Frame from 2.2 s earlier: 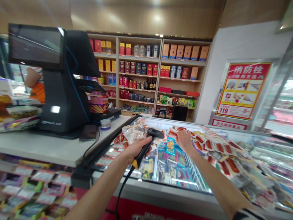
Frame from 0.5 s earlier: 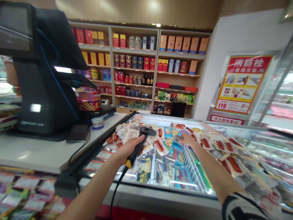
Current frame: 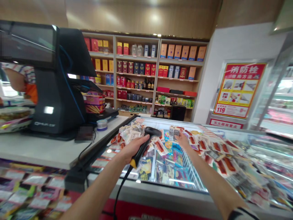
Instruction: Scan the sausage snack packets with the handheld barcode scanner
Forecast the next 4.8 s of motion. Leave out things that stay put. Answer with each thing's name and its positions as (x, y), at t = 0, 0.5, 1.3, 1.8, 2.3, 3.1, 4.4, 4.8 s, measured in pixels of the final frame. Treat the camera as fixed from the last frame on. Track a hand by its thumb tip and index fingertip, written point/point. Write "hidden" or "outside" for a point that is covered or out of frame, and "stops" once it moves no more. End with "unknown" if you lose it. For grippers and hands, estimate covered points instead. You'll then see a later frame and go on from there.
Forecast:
black and yellow barcode scanner: (145, 143) (146, 143) (145, 140) (139, 141) (141, 137) (140, 143) (142, 147) (142, 146)
red sausage packet: (160, 147) (160, 147) (160, 147) (154, 144) (152, 141) stops
grey snack packet: (174, 133) (174, 133) (172, 135) (157, 138) hidden hidden hidden hidden
grey snack packet: hidden hidden hidden hidden hidden (177, 142) (164, 148) (172, 137)
left hand: (150, 136)/(150, 143) (150, 136)/(150, 142) (147, 133)/(149, 140) (142, 134)/(143, 140) (143, 132)/(144, 138) (143, 137)/(144, 143) (146, 139)/(146, 148) (146, 138)/(147, 146)
right hand: (175, 136)/(174, 133) (175, 136)/(174, 135) (172, 137)/(172, 136) (152, 140)/(160, 134) (159, 126)/(159, 127) (177, 144)/(177, 141) (170, 155)/(166, 144) (170, 144)/(175, 138)

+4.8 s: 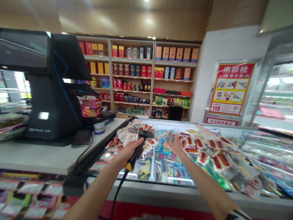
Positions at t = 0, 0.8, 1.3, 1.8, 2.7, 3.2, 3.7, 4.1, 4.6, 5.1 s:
black and yellow barcode scanner: (139, 146) (140, 142) (127, 146) (140, 145) (140, 147) (141, 146) (125, 147) (139, 146) (137, 148) (136, 148)
grey snack packet: (169, 137) (166, 135) (151, 137) hidden hidden hidden hidden hidden hidden hidden
red sausage packet: (178, 139) (178, 139) (178, 139) (175, 138) (167, 138) (168, 135) (148, 136) hidden hidden hidden
red sausage packet: (184, 144) (184, 144) (184, 144) (184, 144) (184, 144) (184, 144) (184, 144) (182, 142) (170, 140) (160, 136)
left hand: (143, 139)/(144, 147) (143, 135)/(144, 142) (131, 138)/(132, 145) (143, 138)/(143, 145) (143, 140)/(143, 147) (144, 139)/(144, 147) (131, 140)/(131, 147) (143, 139)/(144, 147) (142, 140)/(142, 148) (140, 141)/(141, 149)
right hand: (168, 144)/(172, 137) (164, 139)/(171, 134) (155, 138)/(155, 134) unknown

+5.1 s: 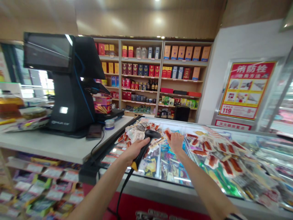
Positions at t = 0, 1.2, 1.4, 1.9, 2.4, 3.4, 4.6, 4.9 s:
black and yellow barcode scanner: (146, 145) (153, 148) (150, 147) (141, 145) (138, 145) (128, 142) (144, 148) (143, 148)
red sausage packet: (200, 152) (198, 151) (189, 148) (172, 136) (164, 133) (150, 133) hidden hidden
red sausage packet: (195, 142) (195, 142) (195, 142) (195, 142) (195, 142) (195, 142) (172, 140) (166, 138)
left hand: (149, 138)/(150, 146) (157, 141)/(158, 149) (155, 141)/(155, 148) (146, 139)/(146, 147) (142, 139)/(142, 145) (134, 136)/(135, 143) (148, 141)/(148, 149) (148, 141)/(147, 149)
right hand: (169, 138)/(172, 136) (201, 151)/(201, 151) (188, 149)/(193, 150) (172, 138)/(175, 138) (164, 135)/(166, 134) (154, 130)/(156, 130) (173, 142)/(173, 138) (168, 141)/(168, 137)

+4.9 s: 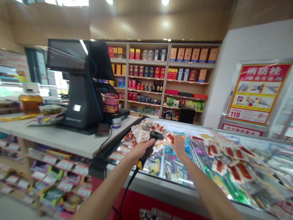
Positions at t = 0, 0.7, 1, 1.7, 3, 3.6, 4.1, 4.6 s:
black and yellow barcode scanner: (150, 146) (144, 141) (127, 141) (154, 148) (150, 152) (148, 149) (152, 148) (137, 146)
red sausage packet: (171, 138) (167, 135) (154, 130) hidden hidden hidden hidden hidden
red sausage packet: (220, 166) (220, 166) (220, 166) hidden (179, 145) (178, 142) (174, 139) (164, 132)
left hand: (155, 139)/(153, 147) (149, 135)/(149, 141) (132, 135)/(132, 143) (158, 141)/(158, 148) (154, 144)/(155, 151) (153, 142)/(153, 150) (156, 141)/(156, 149) (142, 138)/(142, 146)
right hand: (173, 141)/(173, 138) (168, 138)/(169, 136) (155, 132)/(157, 130) (204, 151)/(206, 150) (180, 146)/(182, 145) (178, 145)/(178, 142) (174, 143)/(174, 139) (164, 135)/(165, 133)

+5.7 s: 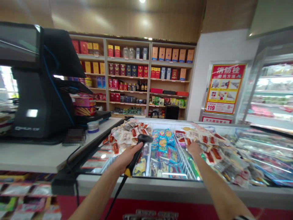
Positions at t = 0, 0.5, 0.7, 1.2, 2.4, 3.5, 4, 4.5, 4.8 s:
black and yellow barcode scanner: (138, 151) (129, 152) (126, 151) (115, 145) (131, 147) (126, 145) (122, 149) (129, 147) (144, 149)
red sausage packet: (189, 142) (158, 138) (152, 138) (148, 132) (146, 144) hidden hidden hidden hidden
red sausage packet: (182, 140) (182, 140) (182, 140) (182, 140) (174, 140) (156, 139) (150, 140) hidden hidden
red sausage packet: hidden hidden hidden hidden hidden (149, 163) (141, 151) (147, 145) (147, 145)
left hand: (142, 143)/(142, 152) (133, 143)/(133, 153) (130, 142)/(130, 152) (119, 137)/(121, 145) (136, 140)/(136, 149) (130, 137)/(133, 145) (126, 140)/(127, 148) (135, 139)/(134, 147) (148, 142)/(149, 150)
right hand: (187, 145)/(190, 145) (162, 141)/(163, 136) (156, 140)/(158, 136) (151, 134)/(152, 131) (174, 142)/(173, 140) (158, 140)/(156, 135) (144, 145)/(149, 139) (152, 137)/(153, 135) (191, 143)/(192, 141)

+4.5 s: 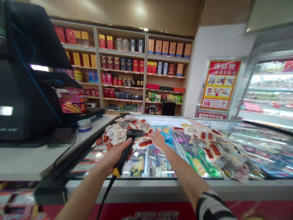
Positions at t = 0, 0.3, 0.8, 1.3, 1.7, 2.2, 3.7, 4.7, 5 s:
black and yellow barcode scanner: (127, 148) (143, 149) (148, 149) (136, 151) (131, 149) (125, 149) (130, 153) (115, 149) (115, 150)
grey snack packet: hidden (187, 138) (182, 138) (165, 133) (159, 133) (149, 136) hidden hidden hidden
red sausage packet: hidden hidden hidden (204, 161) (204, 161) (204, 161) (161, 137) (151, 130) (148, 134)
left hand: (133, 139)/(132, 148) (148, 141)/(149, 150) (152, 141)/(152, 150) (139, 140)/(142, 150) (133, 138)/(136, 149) (131, 140)/(132, 149) (133, 143)/(136, 153) (119, 138)/(122, 146) (120, 140)/(124, 147)
right hand: (151, 135)/(151, 133) (191, 140)/(192, 138) (183, 141)/(186, 140) (164, 136)/(168, 132) (156, 135)/(161, 131) (154, 134)/(155, 130) (159, 138)/(159, 135) (150, 131)/(152, 130) (151, 125)/(155, 124)

